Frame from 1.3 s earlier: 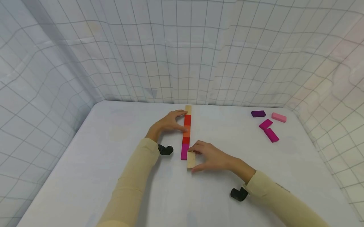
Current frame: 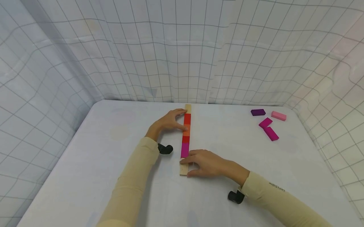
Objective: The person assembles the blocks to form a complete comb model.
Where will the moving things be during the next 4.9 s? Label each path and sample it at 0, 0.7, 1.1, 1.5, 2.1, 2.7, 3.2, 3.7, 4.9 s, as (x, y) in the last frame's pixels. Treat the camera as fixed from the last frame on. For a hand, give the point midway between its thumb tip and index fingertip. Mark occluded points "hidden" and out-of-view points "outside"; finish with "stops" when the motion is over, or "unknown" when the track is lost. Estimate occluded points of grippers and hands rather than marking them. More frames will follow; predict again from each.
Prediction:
magenta block: (271, 134) (271, 134) (271, 134) (271, 134) (271, 134) (271, 134) (271, 134) (271, 133) (275, 124)
right hand: (178, 170) (179, 168) (192, 160) (205, 150) (231, 133) (255, 129) (266, 131) (267, 135) (269, 125)

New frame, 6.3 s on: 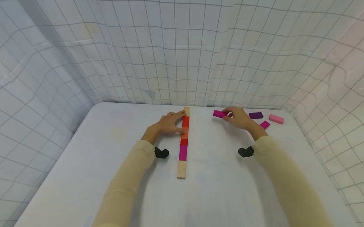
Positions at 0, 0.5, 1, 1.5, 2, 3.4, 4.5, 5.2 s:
magenta block: (220, 115) (209, 111) (198, 110) stops
right hand: (217, 115) (206, 111) (195, 110) (193, 110) (192, 110) (204, 110) (242, 118) (255, 128)

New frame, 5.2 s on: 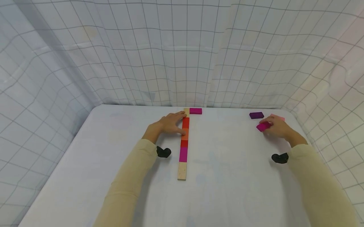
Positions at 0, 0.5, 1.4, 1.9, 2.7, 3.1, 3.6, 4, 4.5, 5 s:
magenta block: (263, 126) (260, 127) (235, 120) (220, 118) (199, 119) (196, 119) stops
right hand: (256, 128) (252, 128) (227, 121) (213, 120) (192, 119) (190, 119) (189, 119) (189, 119) (189, 119) (192, 119)

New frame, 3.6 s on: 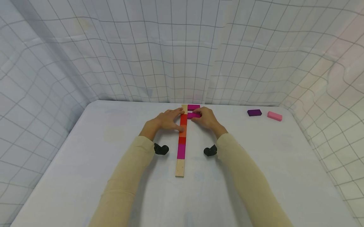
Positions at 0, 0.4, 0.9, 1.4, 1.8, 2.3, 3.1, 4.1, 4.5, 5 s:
dark purple block: (254, 113) (254, 113) (254, 113) (254, 113) (254, 113) (254, 113) (254, 113) (252, 115) (246, 114) (233, 117)
right hand: (187, 116) (186, 116) (187, 116) (190, 116) (206, 112) (231, 108) (247, 111) (242, 115) (236, 115) (225, 118)

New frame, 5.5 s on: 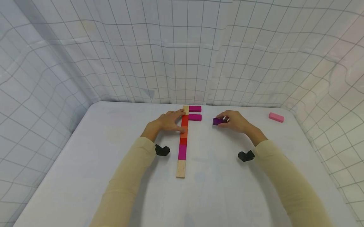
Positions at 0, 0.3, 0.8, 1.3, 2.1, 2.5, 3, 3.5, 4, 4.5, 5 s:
dark purple block: (220, 121) (213, 123) (201, 127) (195, 126) stops
right hand: (212, 122) (204, 125) (193, 128) (187, 128) (186, 128) (187, 128) (200, 126) (219, 121) (242, 117) (263, 115) (268, 118)

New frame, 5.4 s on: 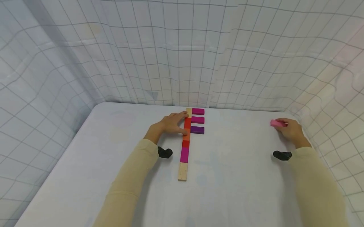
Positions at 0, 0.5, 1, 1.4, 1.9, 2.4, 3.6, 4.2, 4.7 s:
light pink block: (278, 124) (269, 122) (257, 123) (248, 124) (234, 131) (217, 135) (198, 139) (197, 139) hidden
right hand: (269, 123) (261, 122) (250, 122) (240, 125) (228, 131) (209, 136) (195, 140) (194, 140) unknown

